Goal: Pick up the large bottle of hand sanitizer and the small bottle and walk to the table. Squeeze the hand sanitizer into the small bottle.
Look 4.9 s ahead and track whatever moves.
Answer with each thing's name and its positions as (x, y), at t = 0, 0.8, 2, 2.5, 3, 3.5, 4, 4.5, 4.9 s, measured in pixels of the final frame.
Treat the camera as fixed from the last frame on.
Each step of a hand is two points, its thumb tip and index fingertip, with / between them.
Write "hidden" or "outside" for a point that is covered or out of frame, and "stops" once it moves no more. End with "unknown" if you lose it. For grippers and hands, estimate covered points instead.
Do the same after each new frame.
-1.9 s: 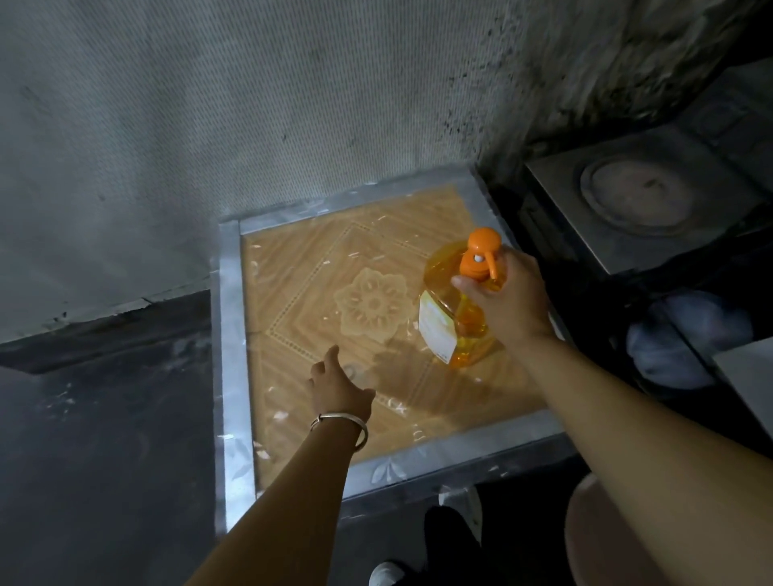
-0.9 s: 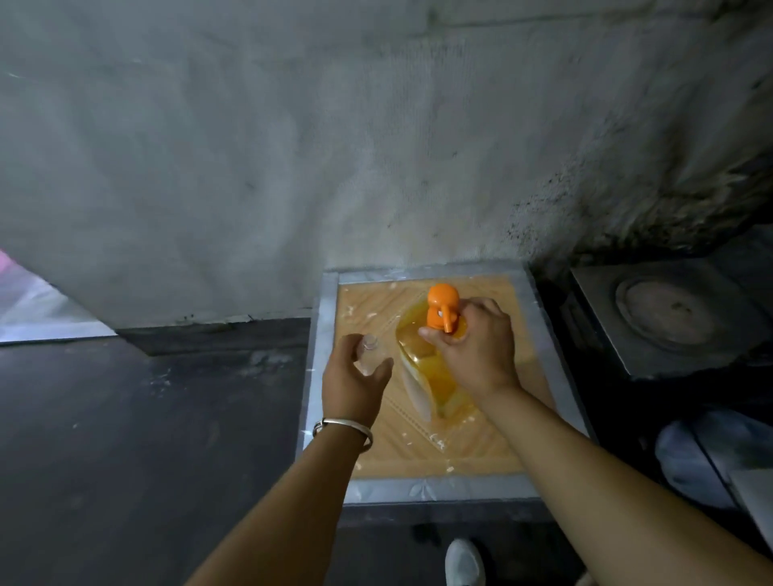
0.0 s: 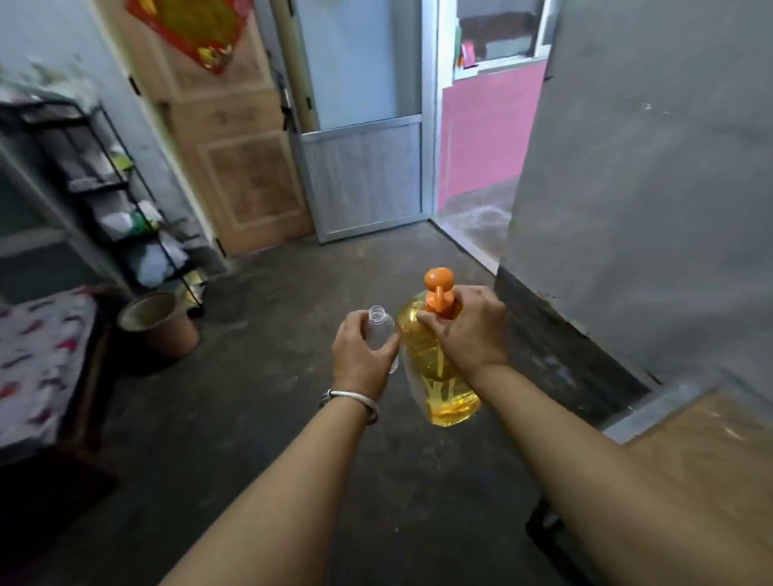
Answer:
large yellow sanitizer bottle with orange pump: (437, 358) outside outside outside outside outside outside stops
small clear plastic bottle: (380, 333) outside outside outside outside outside outside outside outside
left hand: (400, 332)/(379, 317) outside outside outside outside outside outside outside outside
right hand: (418, 311)/(440, 308) outside outside outside outside outside outside outside outside

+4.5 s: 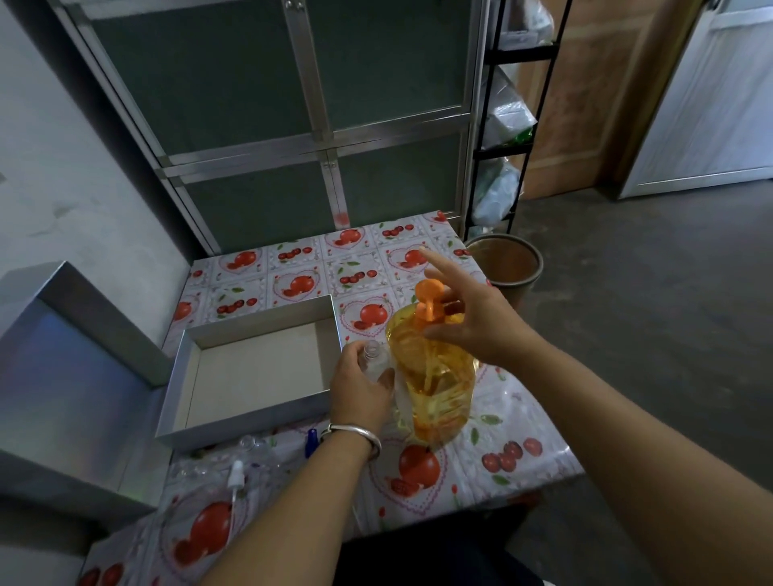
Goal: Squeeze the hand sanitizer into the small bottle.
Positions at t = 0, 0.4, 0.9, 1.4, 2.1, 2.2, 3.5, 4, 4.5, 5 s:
small clear plastic bottle: (373, 361) (374, 354) (372, 340) (371, 329) (377, 333) stops
left hand: (393, 362)/(374, 339) (389, 356)/(371, 331) (395, 336)/(371, 314) (392, 331)/(378, 295) (405, 332)/(388, 298) (406, 332)/(389, 298) (403, 338)/(389, 303) (407, 337)/(389, 298) (407, 342)/(391, 304) (413, 346)/(395, 309)
right hand: (424, 331)/(417, 246) (429, 317)/(394, 279) (411, 304)/(410, 272) (401, 242)/(410, 276) (414, 269)/(412, 239) (411, 273)/(404, 245) (388, 262)/(410, 261) (405, 271)/(410, 243) (396, 264)/(411, 273) (409, 271)/(401, 244)

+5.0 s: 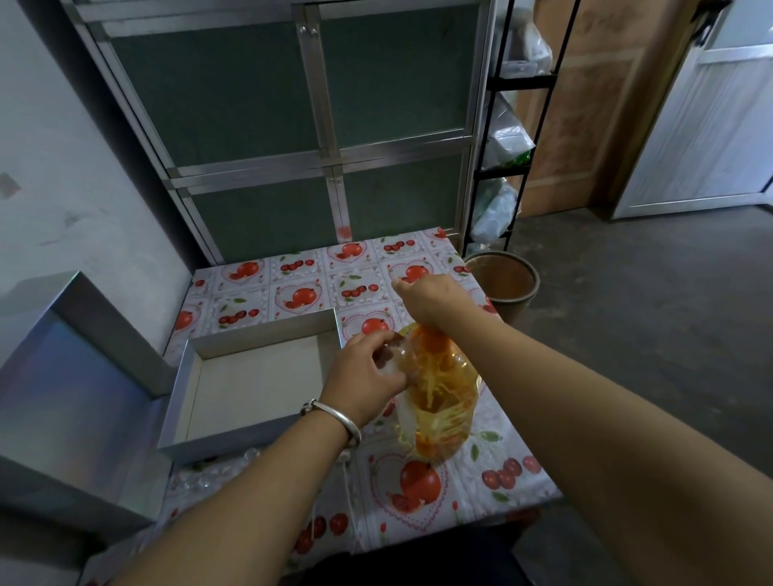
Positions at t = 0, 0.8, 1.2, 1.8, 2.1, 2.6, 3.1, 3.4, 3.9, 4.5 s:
left hand: (420, 364)/(402, 327) (421, 365)/(404, 330) (422, 366)/(405, 335) (425, 365)/(406, 332) (425, 370)/(406, 340) (427, 367)/(408, 339) (426, 367)/(407, 337) (425, 367)/(407, 340) stops
right hand: (416, 290)/(408, 263) (399, 281)/(409, 281) (392, 279)/(416, 292) (396, 280)/(413, 278) (397, 283)/(407, 273) (390, 277)/(413, 280) (406, 280)/(408, 265) (387, 277)/(411, 284) (383, 276)/(412, 285) (388, 283)/(409, 298)

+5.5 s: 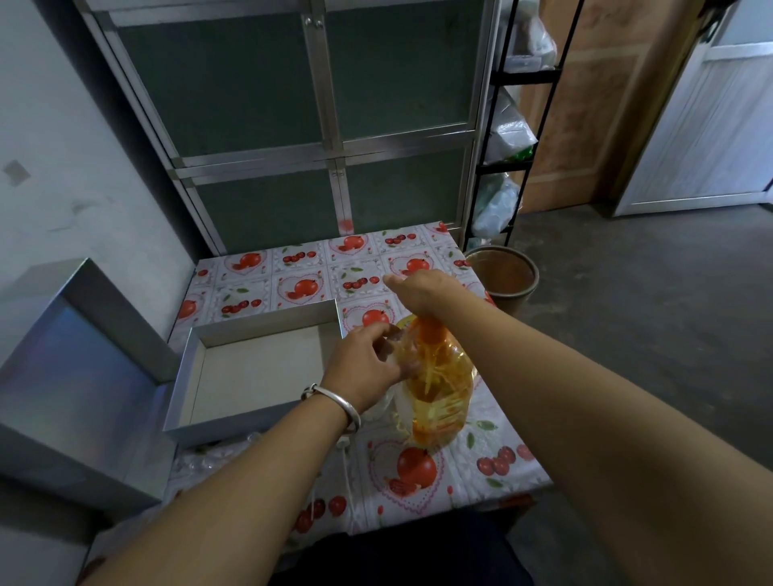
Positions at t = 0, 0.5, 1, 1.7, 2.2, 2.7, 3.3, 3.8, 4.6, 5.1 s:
right hand: (386, 272)/(411, 285) (399, 279)/(404, 267) (402, 278)/(402, 267) (394, 274)/(411, 276) (391, 273)/(405, 291) (408, 284)/(406, 262) (387, 269)/(414, 278) (387, 267)/(412, 280) (388, 268)/(411, 279) (396, 271)/(406, 274)

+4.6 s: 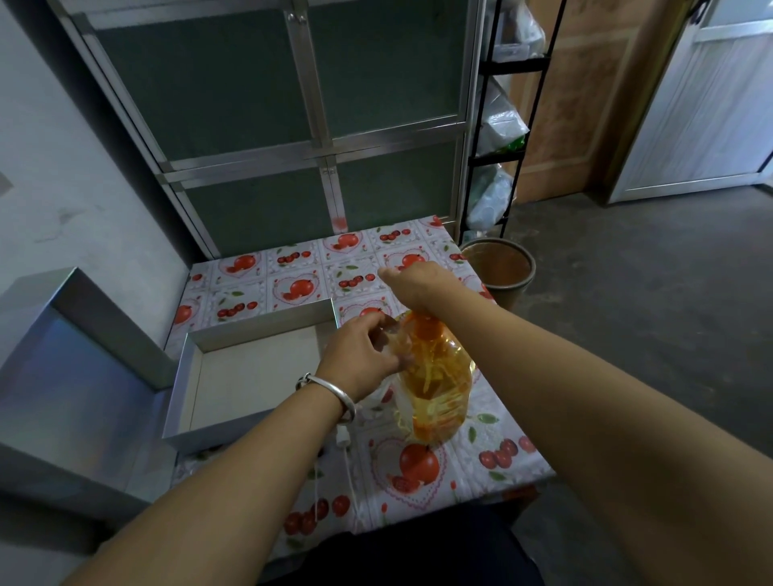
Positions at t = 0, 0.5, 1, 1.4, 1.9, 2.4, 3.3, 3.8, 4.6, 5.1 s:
right hand: (381, 265)/(406, 275) (389, 267)/(400, 270) (385, 267)/(405, 279) (385, 264)/(410, 283) (384, 264)/(407, 269) (381, 264)/(407, 275) (385, 265)/(409, 289) (385, 267)/(408, 291) (385, 266)/(407, 285) (378, 265)/(405, 275)

